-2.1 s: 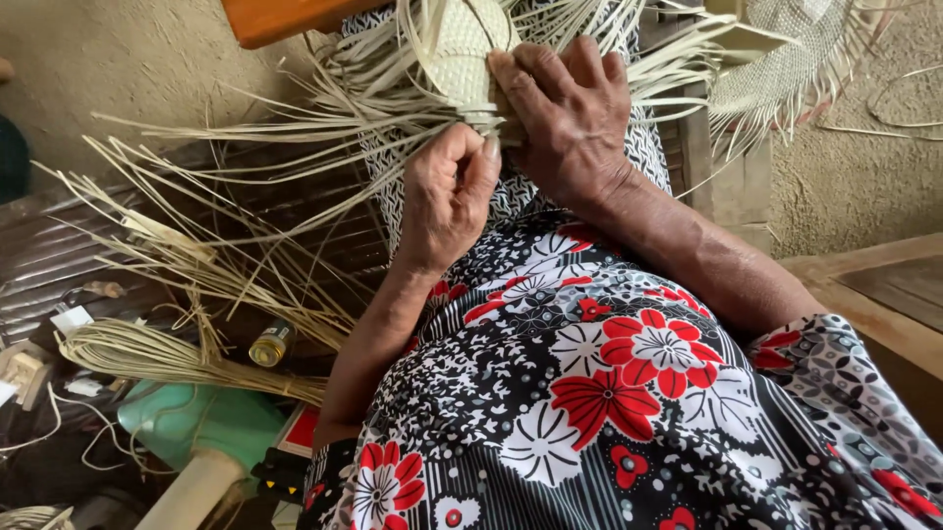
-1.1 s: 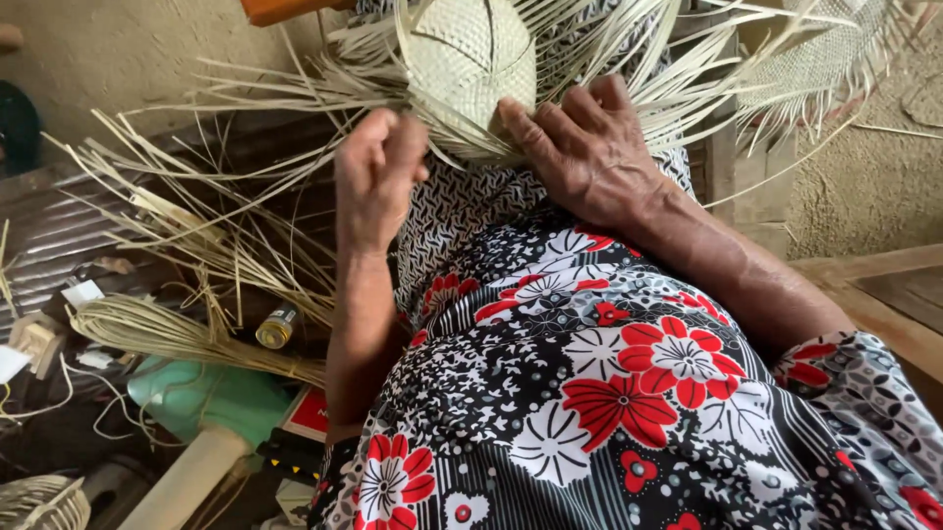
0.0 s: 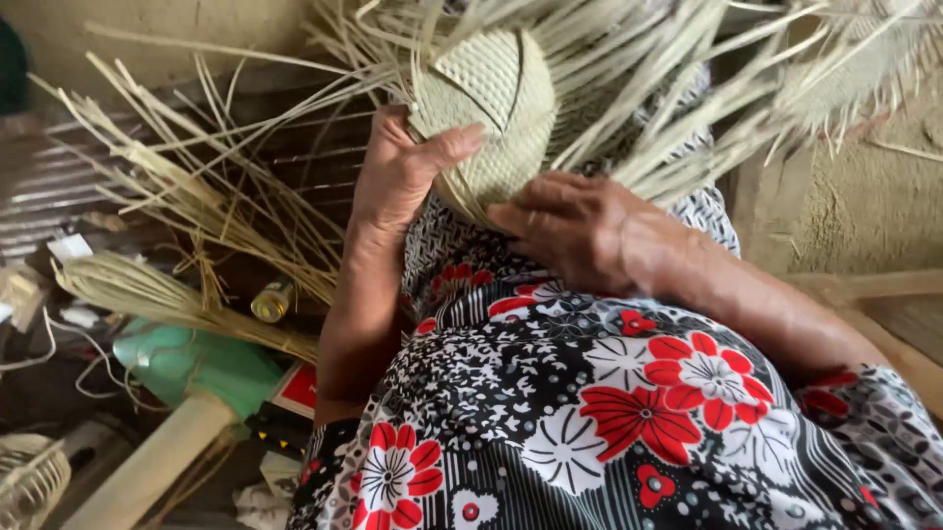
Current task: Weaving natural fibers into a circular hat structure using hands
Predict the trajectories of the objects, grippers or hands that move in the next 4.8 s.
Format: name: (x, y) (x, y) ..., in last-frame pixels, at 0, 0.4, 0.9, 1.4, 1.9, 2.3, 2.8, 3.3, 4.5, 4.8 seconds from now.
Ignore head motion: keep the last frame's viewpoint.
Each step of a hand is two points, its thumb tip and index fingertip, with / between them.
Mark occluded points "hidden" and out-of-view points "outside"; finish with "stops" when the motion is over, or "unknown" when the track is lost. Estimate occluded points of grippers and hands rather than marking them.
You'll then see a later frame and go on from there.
partly woven straw hat crown with long loose fibers: (483, 110) (464, 126) (462, 105) (453, 52) (475, 58) (479, 58) (478, 55) (483, 57) (481, 56) (483, 47)
left hand: (462, 142)/(446, 100) (449, 167)/(439, 134) (442, 155)/(424, 137) (369, 110)/(355, 97) (459, 117)/(447, 111) (478, 118)/(460, 106) (469, 116)/(463, 110) (476, 113)/(477, 110) (485, 118)/(482, 136) (496, 131)/(488, 150)
right hand: (528, 245)/(498, 204) (522, 263)/(492, 218) (508, 237)/(479, 148) (490, 135)/(472, 51) (524, 95)/(506, 73) (527, 88)/(500, 59) (530, 87)/(491, 36) (535, 90)/(499, 35) (516, 92)/(500, 62) (536, 116)/(508, 14)

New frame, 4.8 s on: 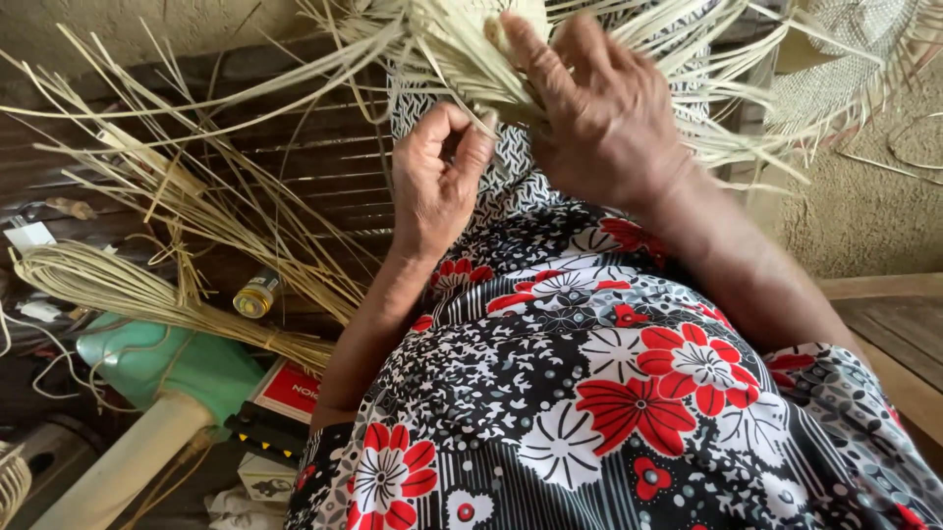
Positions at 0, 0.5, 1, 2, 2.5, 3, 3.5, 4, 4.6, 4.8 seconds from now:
partly woven straw hat crown with long loose fibers: (479, 44) (474, 47) (489, 51) (470, 72) (453, 74) (453, 84) (446, 91) (452, 90) (456, 82) (458, 83)
left hand: (491, 130)/(482, 149) (512, 157)/(525, 160) (494, 170)/(479, 189) (384, 109)/(382, 117) (440, 128)/(429, 138) (438, 135)/(438, 119) (433, 144)/(431, 134) (402, 122)/(390, 157) (423, 99)/(421, 160) (429, 96)/(445, 149)
right hand: (530, 116)/(505, 12) (488, 58)/(495, 25) (517, 98)/(551, 24) (524, 148)/(525, 136) (530, 147)/(509, 106) (510, 162)/(460, 122) (515, 185)/(473, 107) (519, 172)/(483, 135) (542, 189)/(533, 144) (508, 241)/(510, 117)

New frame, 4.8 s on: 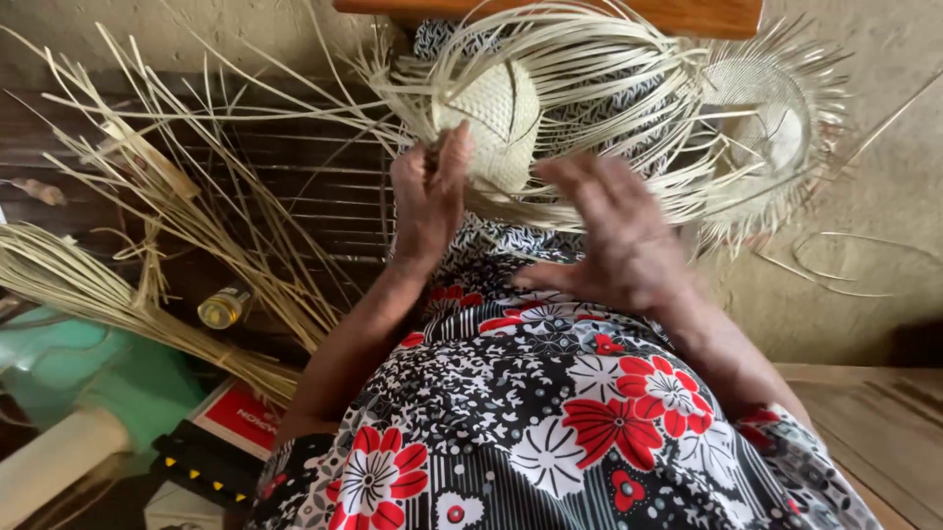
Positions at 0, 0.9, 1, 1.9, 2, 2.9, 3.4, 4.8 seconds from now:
partly woven straw hat crown with long loose fibers: (488, 125) (495, 149) (498, 173) (541, 160) (543, 163) (539, 171) (535, 157) (483, 157)
left hand: (463, 131)/(463, 179) (467, 94)/(479, 99) (496, 135)/(505, 127) (536, 124)/(501, 153) (538, 130)/(506, 158) (531, 134)/(514, 164) (525, 124)/(505, 160) (473, 193)/(470, 213)
right hand: (514, 267)/(534, 159) (526, 274)/(526, 191) (537, 218)/(530, 110) (529, 221)/(530, 168) (525, 216)/(549, 144) (554, 202)/(556, 146) (514, 231)/(526, 183) (589, 61)/(584, 63)

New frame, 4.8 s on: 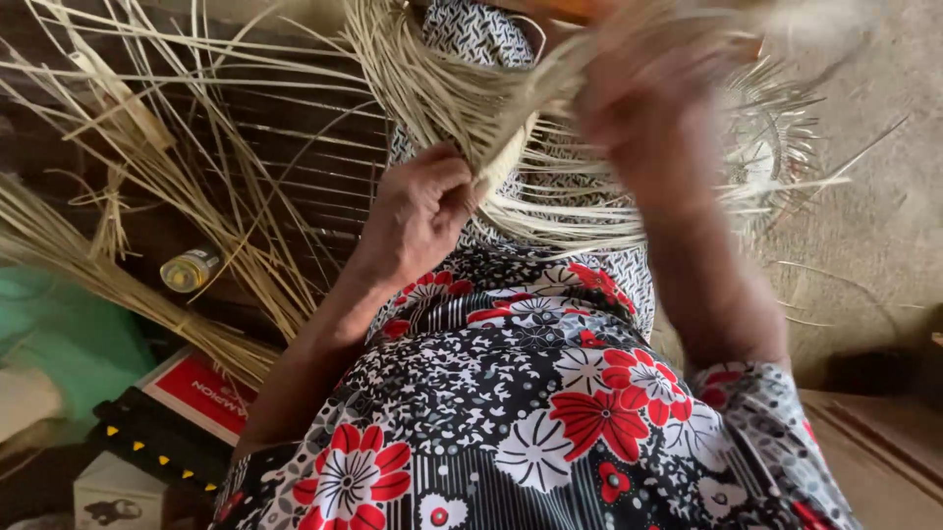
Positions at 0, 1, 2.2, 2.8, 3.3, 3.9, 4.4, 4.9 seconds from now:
partly woven straw hat crown with long loose fibers: (501, 147) (477, 124) (464, 112) (461, 115) (459, 115) (468, 103) (455, 110) (461, 93)
left hand: (484, 183)/(478, 203) (453, 152)/(450, 159) (441, 145)/(437, 150) (432, 146)/(432, 145) (428, 138)/(420, 153) (429, 134)/(434, 122) (448, 139)/(434, 135) (460, 162)/(457, 169)
right hand: (622, 66)/(614, 67) (475, 189)/(469, 186) outside/(502, 23) (456, 122)/(469, 139) (634, 143)/(633, 135) (515, 83)/(521, 83) (470, 122)/(481, 135) unknown

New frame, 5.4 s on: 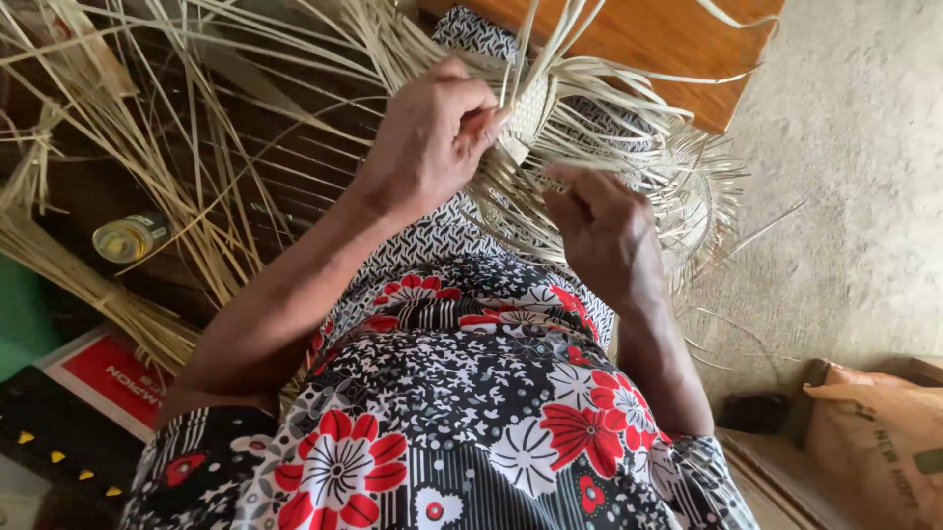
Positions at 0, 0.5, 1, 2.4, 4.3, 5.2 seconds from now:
partly woven straw hat crown with long loose fibers: (525, 115) (505, 142) (500, 136) (494, 134) (511, 123) (497, 130)
left hand: (503, 112)/(485, 129) (472, 189)/(479, 183) (460, 174)/(466, 175) (472, 179)/(474, 179) (469, 109)/(466, 102) (461, 168)/(465, 175)
right hand: (544, 192)/(550, 177) (484, 166)/(483, 169) (491, 175)/(485, 182) (472, 154)/(481, 161) (565, 156)/(576, 176) (476, 145)/(474, 141)

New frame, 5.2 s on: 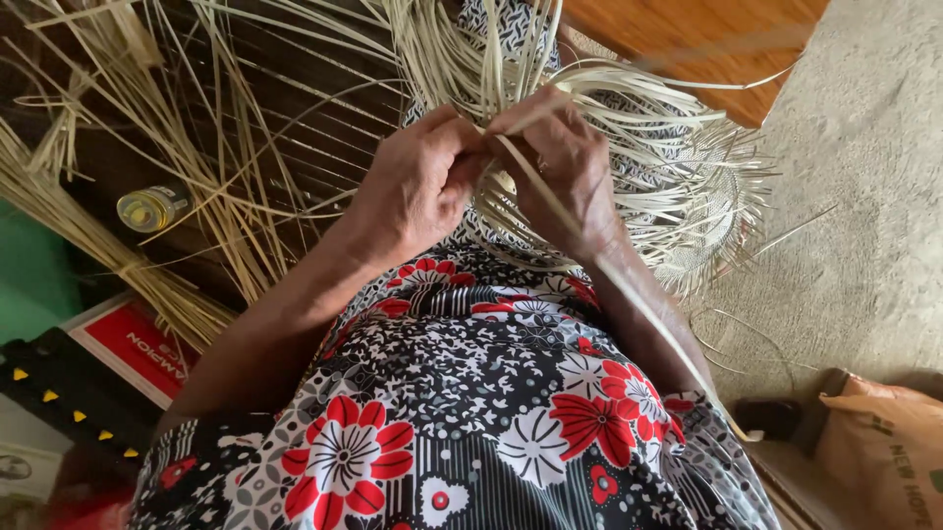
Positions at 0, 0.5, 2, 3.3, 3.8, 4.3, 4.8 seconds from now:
partly woven straw hat crown with long loose fibers: (519, 118) (527, 117) (526, 132) (541, 108) (517, 123) (508, 121) (507, 123)
left hand: (479, 157)/(482, 164) (479, 150)/(486, 150) (492, 135)/(482, 160) (556, 184)/(545, 165) (471, 131)/(467, 148) (461, 156)/(470, 157) (470, 163)/(482, 161)
right hand: (496, 133)/(495, 129) (498, 166)/(495, 171) (590, 223)/(582, 242) (567, 234)/(539, 238) (506, 150)/(496, 121) (492, 136)/(491, 146) (492, 136)/(486, 142)

